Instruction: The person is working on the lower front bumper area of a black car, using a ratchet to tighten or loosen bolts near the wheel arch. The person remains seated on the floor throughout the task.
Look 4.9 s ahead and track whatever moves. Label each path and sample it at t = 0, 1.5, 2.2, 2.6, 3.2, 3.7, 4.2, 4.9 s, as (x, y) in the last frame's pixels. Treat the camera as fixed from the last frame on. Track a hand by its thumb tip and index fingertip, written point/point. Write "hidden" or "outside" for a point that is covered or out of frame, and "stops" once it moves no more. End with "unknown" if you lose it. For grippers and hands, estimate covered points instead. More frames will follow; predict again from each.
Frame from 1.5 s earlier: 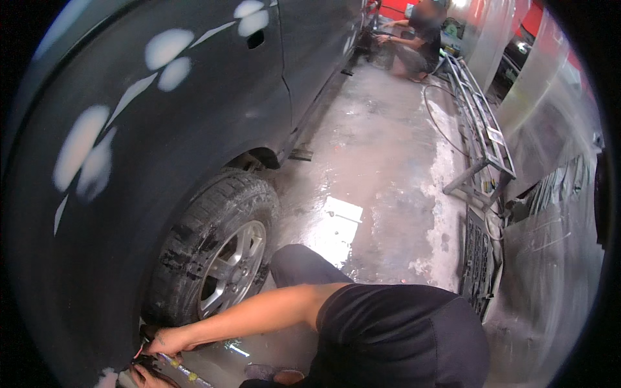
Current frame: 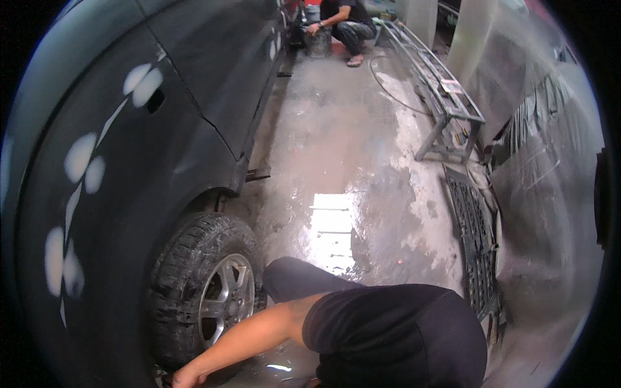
right hand: outside outside outside outside outside/(172, 387) outside outside outside

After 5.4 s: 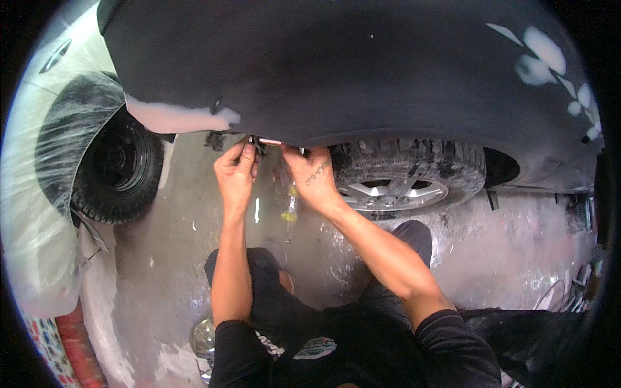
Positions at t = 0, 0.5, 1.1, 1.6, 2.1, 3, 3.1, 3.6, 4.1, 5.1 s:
ratchet with yellow-taped handle: (292, 198) (299, 197) (308, 183) (310, 183) (302, 187) (312, 177) (316, 177) (299, 192) (296, 193) (317, 175)
left hand: (251, 143)/(258, 143) (256, 146)/(257, 134) (258, 149)/(256, 138) (258, 149)/(254, 137) (259, 149)/(255, 136) (256, 141)/(254, 132) (256, 142)/(254, 132) (255, 140)/(253, 141) (253, 142)/(259, 141) (259, 145)/(255, 131)
right hand: (284, 148)/(287, 141) (294, 148)/(296, 145) (305, 134)/(298, 144) (301, 138)/(293, 145) (304, 140)/(296, 145) (293, 137)/(289, 142) (296, 133)/(290, 141) (290, 154)/(294, 148) (291, 147)/(296, 137) (306, 134)/(295, 143)

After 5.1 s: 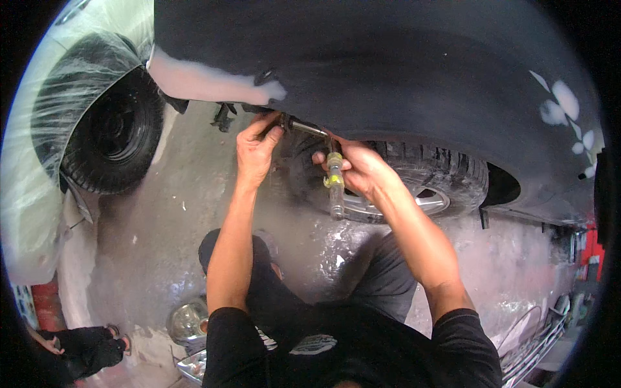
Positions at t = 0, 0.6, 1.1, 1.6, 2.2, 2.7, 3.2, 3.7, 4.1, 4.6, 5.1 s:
ratchet with yellow-taped handle: (335, 169) (326, 180) (323, 177) (349, 159) (350, 148) (338, 139) (329, 134) (322, 142) (323, 131) stops
small silver open-end wrench: (279, 125) hidden hidden (284, 124) (289, 119) (288, 111) (283, 111) (277, 112) stops
left hand: (282, 129)/(280, 115) (284, 131)/(283, 125) (293, 118)/(293, 124) (298, 119)/(297, 115) (301, 117)/(298, 114) (295, 113)/(290, 107) (288, 114)/(284, 108) (286, 114)/(290, 112) (284, 114)/(287, 106) stops
right hand: (332, 127)/(318, 134) (318, 132)/(320, 134) (335, 132)/(330, 117) (345, 117)/(341, 112) (344, 110)/(340, 105) (337, 104)/(328, 100) (328, 102)/(318, 101) (319, 106)/(309, 106) stops

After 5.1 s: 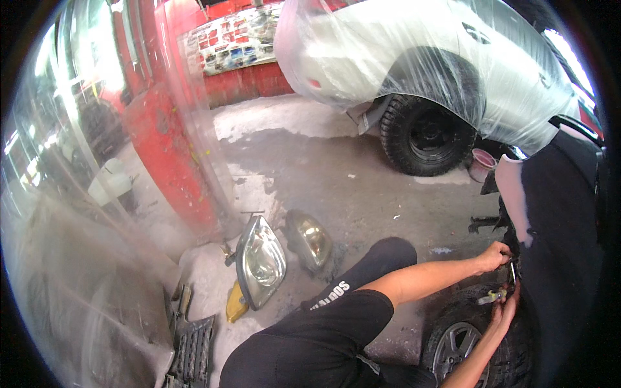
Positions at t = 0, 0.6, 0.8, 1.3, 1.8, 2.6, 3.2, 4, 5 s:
ratchet with yellow-taped handle: (498, 295) (487, 295) (487, 295) (484, 298) (485, 298) (511, 294) (505, 302) (483, 302) (482, 305)
right hand: (517, 282)/(514, 276) (515, 276)/(515, 278) (515, 276)/(517, 279) (510, 282)/(514, 276) (513, 282)/(517, 282) (519, 296)/(520, 287) (518, 289)/(517, 286) (508, 277)/(508, 281) (511, 282)/(507, 283)

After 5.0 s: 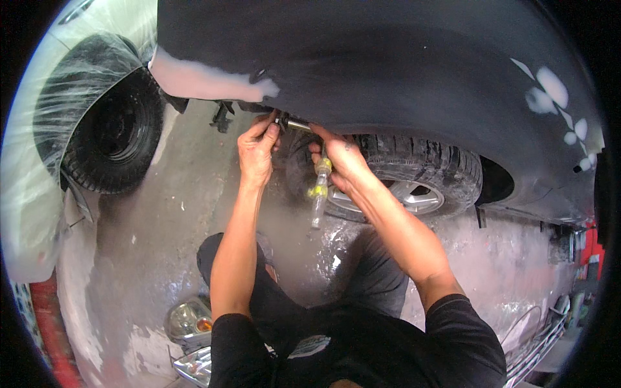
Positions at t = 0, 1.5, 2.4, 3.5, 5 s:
ratchet with yellow-taped handle: (322, 176) (317, 177) (308, 177) (311, 148) (331, 175)
small silver open-end wrench: (276, 124) (278, 124) (260, 171) (289, 332) hidden
left hand: (277, 126)/(278, 115) (277, 124)/(282, 123) (250, 151)/(260, 142) (285, 338)/(282, 329) (376, 371)/(381, 373)
right hand: (315, 123)/(311, 126) (306, 124)/(309, 129) (299, 128)/(301, 126) (304, 107)/(299, 101) (318, 117)/(318, 129)

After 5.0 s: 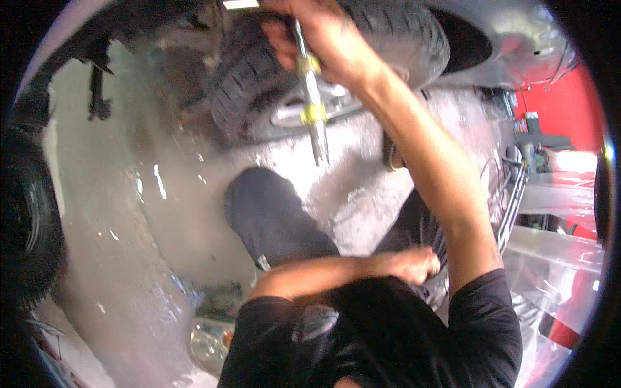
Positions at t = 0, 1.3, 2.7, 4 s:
ratchet with yellow-taped handle: (310, 82) (282, 91) (307, 82) (256, 66)
small silver open-end wrench: hidden (179, 162) (212, 38) hidden
left hand: (427, 275)/(431, 275) (139, 174)/(130, 163) (212, 45)/(203, 30) (195, 39)/(194, 36)
right hand: (265, 3)/(265, 23) (238, 22)/(242, 33) (265, 12)/(277, 25) (252, 14)/(230, 2)

